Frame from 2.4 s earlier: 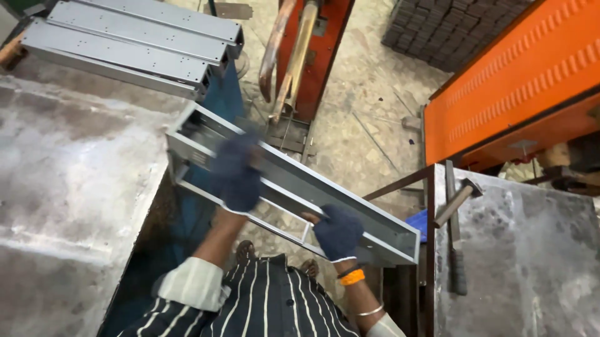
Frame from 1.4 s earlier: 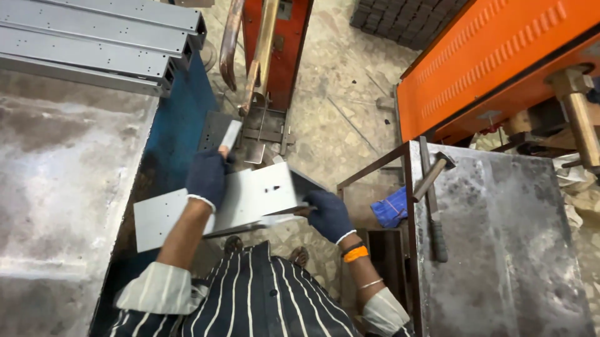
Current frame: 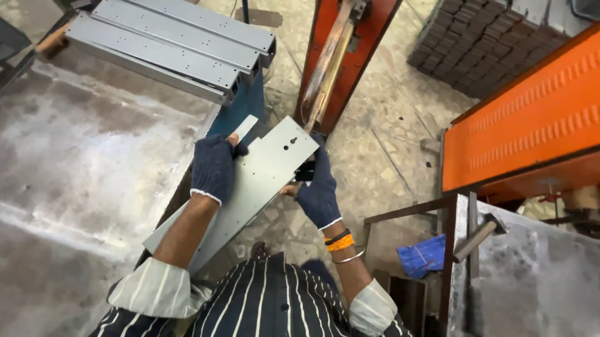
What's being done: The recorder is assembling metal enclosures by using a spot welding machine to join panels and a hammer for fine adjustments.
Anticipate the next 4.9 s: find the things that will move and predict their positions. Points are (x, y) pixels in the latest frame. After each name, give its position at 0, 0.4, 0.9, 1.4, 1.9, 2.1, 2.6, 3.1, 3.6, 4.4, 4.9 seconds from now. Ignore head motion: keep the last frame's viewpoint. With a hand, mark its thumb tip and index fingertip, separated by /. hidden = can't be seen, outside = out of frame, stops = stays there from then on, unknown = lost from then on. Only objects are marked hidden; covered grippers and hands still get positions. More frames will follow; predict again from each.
grey sheet-metal enclosure frame: (239, 192) (244, 177) (246, 176) (242, 184) (250, 181) stops
small flat metal strip: (244, 129) (251, 110) (252, 114) (264, 164) (316, 153) (337, 148) (325, 131) (310, 136) (314, 138) (316, 139) hidden
left hand: (235, 135)/(242, 153) (240, 115)/(249, 130) (242, 118)/(249, 135) (246, 162)/(251, 159) (259, 157)/(252, 124) (270, 145)/(259, 114) (271, 145)/(261, 115) (271, 141)/(262, 120) (271, 138)/(269, 120) stops
right hand: (277, 189)/(315, 141) (285, 166)/(330, 121) (287, 165)/(315, 123) (279, 171)/(318, 137) (304, 170)/(304, 164) (340, 155)/(341, 146) (333, 139)/(331, 129) (318, 123)/(313, 118) (319, 135)/(316, 122) (318, 136)/(316, 129) (318, 134)/(315, 129)

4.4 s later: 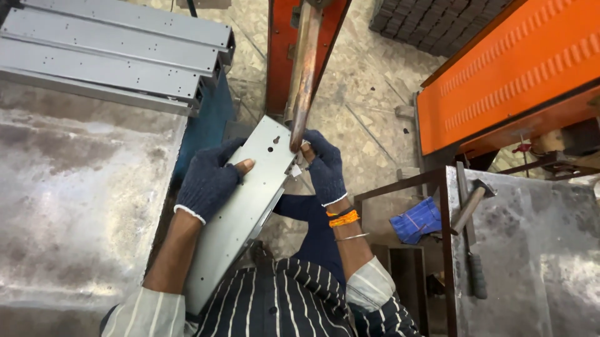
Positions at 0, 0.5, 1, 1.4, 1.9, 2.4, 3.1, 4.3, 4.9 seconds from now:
grey sheet-metal enclosure frame: (239, 213) (241, 212) (243, 219) (241, 215) (241, 216) (239, 214) (237, 213) (245, 215) (255, 244)
small flat metal strip: (302, 147) hidden hidden hidden hidden hidden hidden (299, 148) (319, 183)
left hand: (253, 160)/(248, 140) (254, 162)/(247, 142) (256, 168)/(248, 148) (256, 167)/(247, 145) (255, 167)/(245, 147) (254, 166)/(244, 145) (253, 165)/(245, 145) (252, 165)/(246, 146) (259, 185)/(259, 183)
right hand: (304, 144)/(300, 136) (304, 143)/(299, 136) (306, 148)/(300, 142) (304, 152)/(303, 141) (283, 168)/(302, 140) (279, 170)/(301, 140) (283, 167)/(301, 141) (297, 151)/(294, 134) (327, 195)/(321, 176)

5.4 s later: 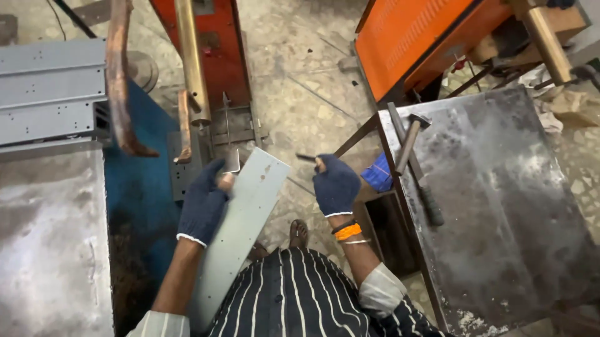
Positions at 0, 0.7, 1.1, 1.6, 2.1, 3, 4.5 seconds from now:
grey sheet-metal enclosure frame: (237, 234) (282, 206) (284, 193) (281, 196) (282, 198) (272, 202) (269, 203)
small flat metal strip: (307, 158) (270, 130) (264, 118) (255, 121) (260, 127) (246, 131) (247, 128)
wooden-handled hammer: (410, 143) (413, 141) (410, 128) (345, 178) (320, 182) (314, 187) (324, 178)
left hand: (232, 173)/(224, 157) (278, 140)/(278, 142) (274, 130)/(277, 127) (266, 133)/(269, 133) (262, 137)/(265, 139) (249, 139)/(254, 140) (250, 142)/(254, 150)
right hand: (317, 165)/(315, 159) (390, 156)/(411, 153) (397, 159)/(393, 151) (353, 144)/(336, 155) (340, 151)/(326, 167) (324, 148)/(319, 172) (328, 132)/(321, 155)

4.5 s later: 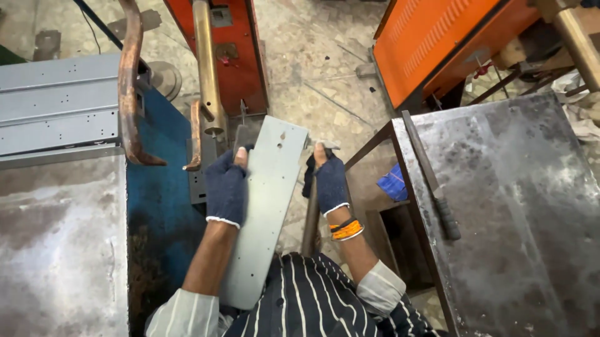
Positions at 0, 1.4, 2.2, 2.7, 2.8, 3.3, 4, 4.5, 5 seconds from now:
grey sheet-metal enclosure frame: (262, 212) (206, 262) (146, 230) (115, 215) (116, 210) (116, 205) (118, 203) (125, 218) (131, 213)
small flat metal strip: (242, 137) (191, 195) (124, 150) (133, 134) (132, 133) (131, 122) (127, 120) (130, 130) (135, 132)
wooden-handled hammer: (315, 187) (425, 163) stops
left hand: (244, 150)/(249, 159) (191, 205)/(199, 209) (125, 161)/(136, 175) (133, 144)/(135, 151) (133, 143)/(134, 151) (132, 130)/(129, 136) (131, 129)/(126, 134) (131, 140)/(130, 147) (136, 143)/(133, 156)
right hand: (324, 141)/(317, 164) (305, 190)/(307, 170) (198, 192)/(206, 151) (203, 201)/(204, 162) (202, 203)/(203, 163) (201, 206)/(202, 158) (190, 204)/(202, 153) (197, 197)/(207, 147) (213, 195)/(206, 146)

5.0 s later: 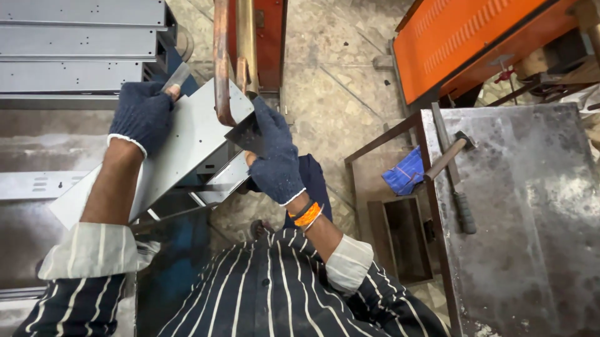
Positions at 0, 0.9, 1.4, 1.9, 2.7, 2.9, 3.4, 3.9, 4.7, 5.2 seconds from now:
grey sheet-metal enclosure frame: (169, 159) (174, 176) (187, 180) (210, 223) (301, 210) (346, 202) (478, 278) outside outside outside
small flat metal strip: (176, 79) (178, 90) (171, 100) (200, 146) (351, 156) (368, 135) (353, 127) (448, 179) (478, 178) (469, 171)
left hand: (177, 89)/(169, 104) (180, 103)/(178, 122) (174, 111)/(176, 128) (201, 157)/(204, 172) (346, 162)/(335, 171) (363, 144)/(352, 155) (361, 136)/(367, 138) (455, 183)/(439, 191) (487, 185)/(466, 195) (482, 177)/(463, 188)
right hand: (254, 152)/(258, 100) (259, 153)/(264, 103) (263, 163)/(262, 110) (292, 191)/(282, 153) (353, 230)/(355, 222) (357, 243)/(372, 243) (445, 266)/(480, 272) (564, 203)/outside outside outside

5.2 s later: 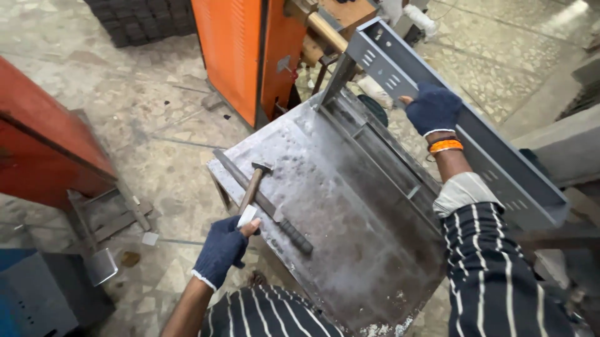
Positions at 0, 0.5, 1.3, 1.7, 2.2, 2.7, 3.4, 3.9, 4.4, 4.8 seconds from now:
grey sheet-metal enclosure frame: (427, 145) (435, 152) (278, 237) stops
small flat metal strip: (247, 217) (238, 213) outside hidden hidden hidden outside outside outside outside
left hand: (258, 219)/(256, 234) (249, 218)/(247, 231) outside outside outside outside outside outside outside outside
right hand: (397, 98)/(420, 95) (391, 94)/(405, 73) outside outside outside outside (171, 302)/(159, 296) (166, 335)/(158, 309) outside outside

